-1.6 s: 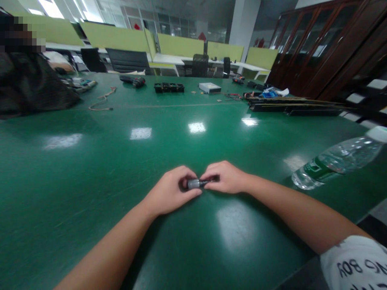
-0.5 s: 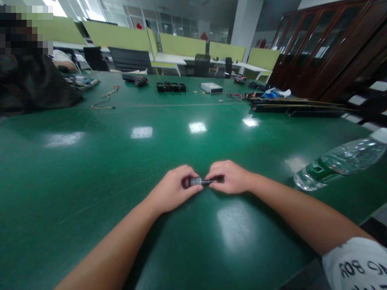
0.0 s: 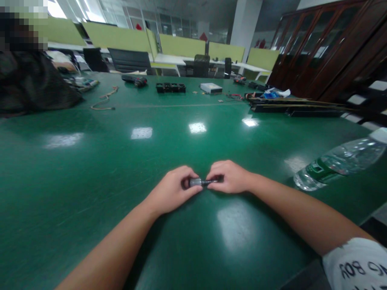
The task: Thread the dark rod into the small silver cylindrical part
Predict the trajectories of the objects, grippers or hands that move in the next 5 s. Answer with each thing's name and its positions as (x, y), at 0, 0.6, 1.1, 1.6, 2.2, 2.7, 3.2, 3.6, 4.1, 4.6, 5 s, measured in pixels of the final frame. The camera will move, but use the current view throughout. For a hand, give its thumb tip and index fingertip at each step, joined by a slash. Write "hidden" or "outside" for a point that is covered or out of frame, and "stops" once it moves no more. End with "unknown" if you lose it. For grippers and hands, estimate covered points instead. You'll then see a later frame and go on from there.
dark rod: (216, 180) (218, 178) (227, 169) (220, 175) (214, 180) (213, 180) (214, 180) (214, 179) (217, 178) (224, 172) (221, 173)
right hand: (209, 188)/(208, 185) (212, 186)/(211, 184) (224, 176)/(222, 175) (216, 183)/(214, 181) (211, 186)/(203, 184) (208, 186)/(202, 185) (210, 186)/(204, 184) (209, 186)/(206, 184) (211, 185)/(211, 183) (221, 178)/(220, 178) (215, 182)/(212, 179)

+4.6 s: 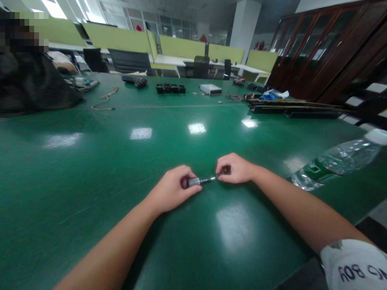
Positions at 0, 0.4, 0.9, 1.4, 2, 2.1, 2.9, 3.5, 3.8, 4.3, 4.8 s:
dark rod: (223, 172) (220, 173) (213, 180) (212, 180) (214, 181) (214, 181) (215, 179) (218, 176) (223, 170) (213, 178) (212, 180)
right hand: (220, 178)/(219, 178) (214, 182)/(211, 179) (208, 189)/(202, 184) (207, 187)/(200, 184) (209, 187)/(203, 185) (209, 187)/(203, 185) (210, 186)/(207, 184) (214, 183)/(212, 181) (220, 178)/(218, 176) (207, 186)/(203, 182) (205, 187)/(201, 185)

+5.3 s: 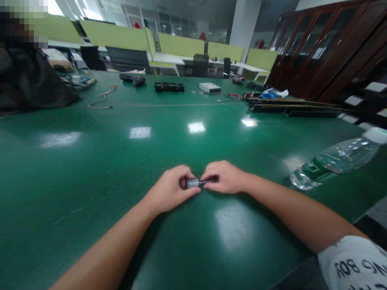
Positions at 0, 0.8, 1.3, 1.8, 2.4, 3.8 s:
dark rod: (210, 180) (214, 179) (215, 178) (222, 173) (215, 174) (212, 179)
right hand: (206, 187)/(202, 185) (208, 186)/(206, 184) (210, 185)/(209, 184) (219, 179)/(218, 178) (208, 184)/(205, 180) (207, 186)/(205, 184)

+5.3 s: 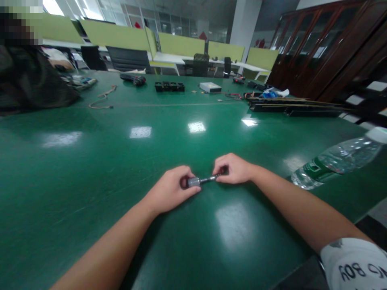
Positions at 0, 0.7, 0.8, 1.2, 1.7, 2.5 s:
dark rod: (221, 172) (213, 178) stops
right hand: (218, 180)/(216, 179) (206, 188)/(202, 182) (207, 186)/(202, 182) (208, 185)/(203, 182) (209, 185)/(205, 183) (208, 186)/(207, 183)

